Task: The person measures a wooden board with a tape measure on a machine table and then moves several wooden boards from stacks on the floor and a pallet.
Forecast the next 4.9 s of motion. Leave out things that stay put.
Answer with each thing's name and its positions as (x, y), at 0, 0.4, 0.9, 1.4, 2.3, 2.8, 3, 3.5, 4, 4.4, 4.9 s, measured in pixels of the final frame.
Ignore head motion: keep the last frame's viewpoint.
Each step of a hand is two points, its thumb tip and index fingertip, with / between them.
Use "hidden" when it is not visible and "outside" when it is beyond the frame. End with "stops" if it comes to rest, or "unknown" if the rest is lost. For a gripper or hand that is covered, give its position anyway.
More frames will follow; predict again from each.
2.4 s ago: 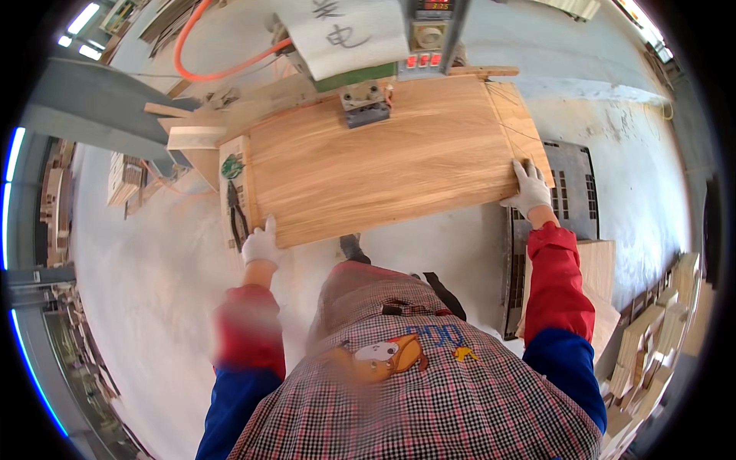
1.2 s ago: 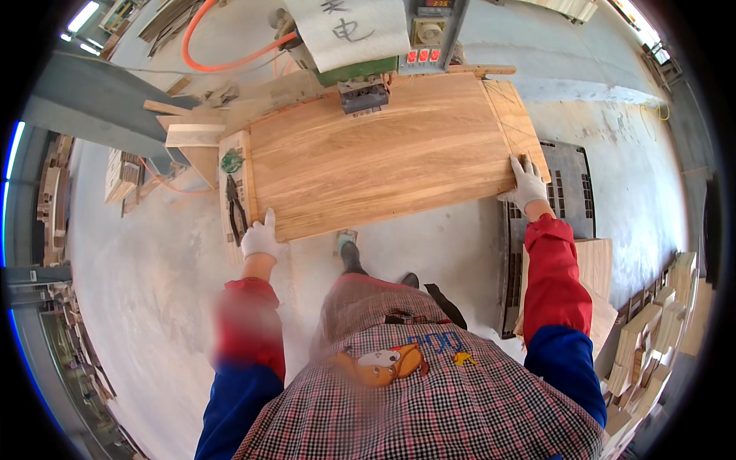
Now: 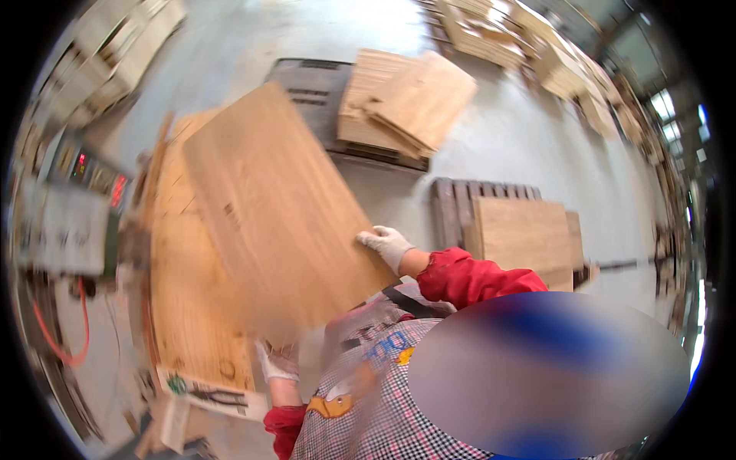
wooden board: (282, 213) (387, 215) (497, 266) (497, 254) (407, 126) (427, 92) stops
wooden board: (523, 235) (523, 235) (523, 235) (523, 235) (523, 235) (523, 235) (523, 235) (538, 231) (553, 236) (539, 187) (341, 143)
left hand: (260, 341)/(269, 331) (338, 292)/(324, 278) (457, 256)/(455, 247) (456, 247)/(451, 239) (354, 135)/(354, 133) (409, 146)/(408, 144) (445, 198)/(446, 196) (456, 214)/(456, 213) (483, 217)/(475, 221) (462, 190)/(457, 192) (288, 240)/(291, 233)
right hand: (360, 236)/(365, 233) (459, 264)/(454, 272) (504, 324)/(492, 327) (513, 309)/(501, 312) (453, 154)/(453, 158) (461, 265)/(458, 270) (456, 296)/(451, 300) (477, 282)/(471, 293) (513, 304)/(501, 307) (518, 271)/(506, 274) (423, 205)/(419, 208)

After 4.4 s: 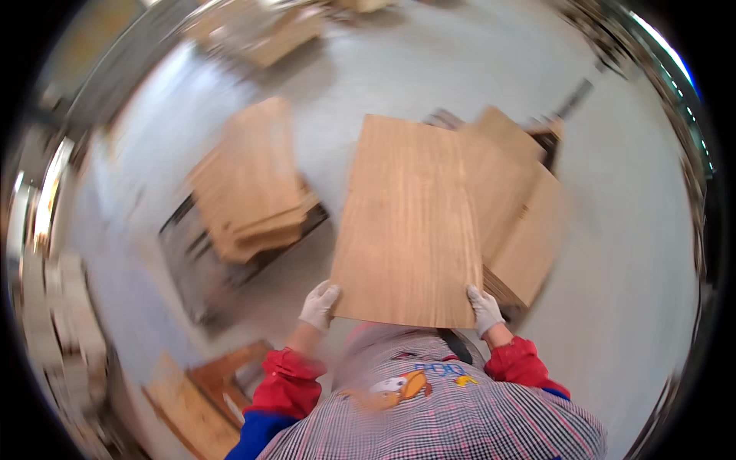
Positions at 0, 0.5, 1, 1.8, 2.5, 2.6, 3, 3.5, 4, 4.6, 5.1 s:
wooden board: (408, 219) (231, 344) (208, 400) (230, 423) (227, 444) (227, 444) (234, 442) (246, 450) (249, 451) (239, 458) (232, 459)
left hand: (338, 286)/(341, 279) (262, 424)/(261, 414) outside/(284, 443) (321, 459)/outside outside outside outside outside outside stops
right hand: (471, 287)/(463, 290) (314, 339)/(318, 335) (272, 400)/(282, 394) (200, 332)/(195, 325) (192, 353)/(165, 360) (192, 354)/(165, 360) (194, 349)/(164, 348) (201, 356)/(171, 355) (203, 359)/(172, 358) (201, 370)/(174, 366) (201, 376)/(174, 370)

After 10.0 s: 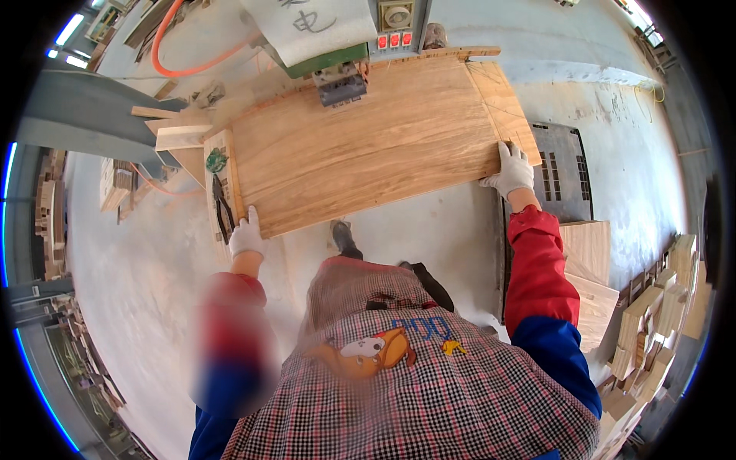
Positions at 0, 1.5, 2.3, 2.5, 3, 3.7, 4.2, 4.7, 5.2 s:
wooden board: (368, 144) (304, 150) (304, 150) (329, 152) (425, 135) (468, 146) (468, 150) stops
green tape measure: (216, 161) (325, 224) (372, 220) (427, 179) (461, 170) (495, 133) (490, 126) (486, 130) (483, 134)
left hand: (266, 240)/(250, 205) (260, 250)/(273, 205) (268, 220)/(267, 219) (261, 173)/(257, 172) (316, 158)/(308, 159) (355, 147)/(346, 155) (350, 145)/(347, 147) (349, 138)/(346, 136) (345, 134)/(342, 133)
right hand: (489, 182)/(505, 143) (269, 240)/(281, 217) (345, 226)/(355, 214) (399, 181)/(410, 179) (464, 162)/(470, 163) (494, 121)/(504, 122) (493, 109)/(502, 107) (499, 107)/(504, 107) (500, 104)/(504, 108)

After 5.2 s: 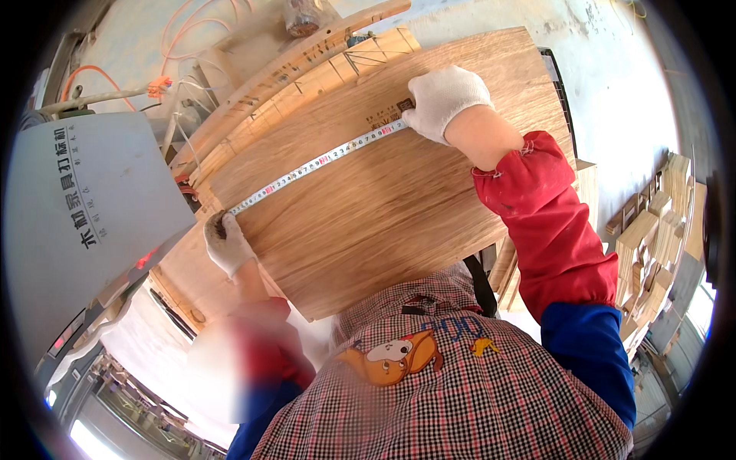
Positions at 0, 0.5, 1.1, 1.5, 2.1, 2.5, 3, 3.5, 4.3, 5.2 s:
wooden board: (391, 172) (391, 172) (391, 172) (391, 172) (391, 172) (391, 172) (391, 172) (385, 174) (415, 186) (420, 213)
green tape measure: (414, 112) (412, 110) (412, 114) (410, 114) (408, 113) (409, 113) (410, 112) (388, 104) (508, 155) (493, 261)
left hand: (226, 216)/(225, 214) (260, 209)/(249, 201) (359, 151)/(365, 137) (359, 151)/(366, 137) (358, 153)/(366, 139) (360, 153)/(365, 139) (360, 150)/(365, 138) (366, 298)/(369, 296) (348, 261)/(362, 254) (341, 176)/(331, 147)
right hand: (420, 105)/(430, 104) (420, 109)/(432, 103) (422, 111)/(431, 104) (419, 107)/(430, 103) (418, 108)/(431, 104) (420, 108)/(433, 104) (418, 108)/(432, 102) (385, 105)/(393, 94) (484, 147)/(506, 150) (497, 235)/(491, 247)

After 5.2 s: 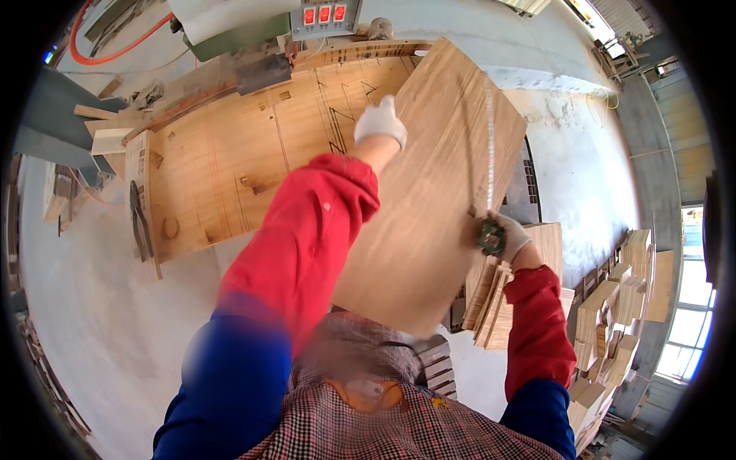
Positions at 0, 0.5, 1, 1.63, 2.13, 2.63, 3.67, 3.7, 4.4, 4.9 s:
wooden board: (428, 195) (365, 173) (342, 169) (341, 173) (352, 183) stops
green tape measure: (491, 237) (413, 260) (437, 260) (403, 208) (401, 201) stops
left hand: (393, 118)/(388, 103) (313, 206)/(316, 183) (247, 263)/(237, 246) (238, 258)/(227, 246) (228, 258)/(223, 252) (222, 258)/(220, 259) stops
right hand: (493, 212)/(489, 221) (419, 227)/(409, 238) (430, 260)/(439, 262) (398, 214)/(414, 212) (395, 208)/(408, 199) (399, 198)/(410, 191) stops

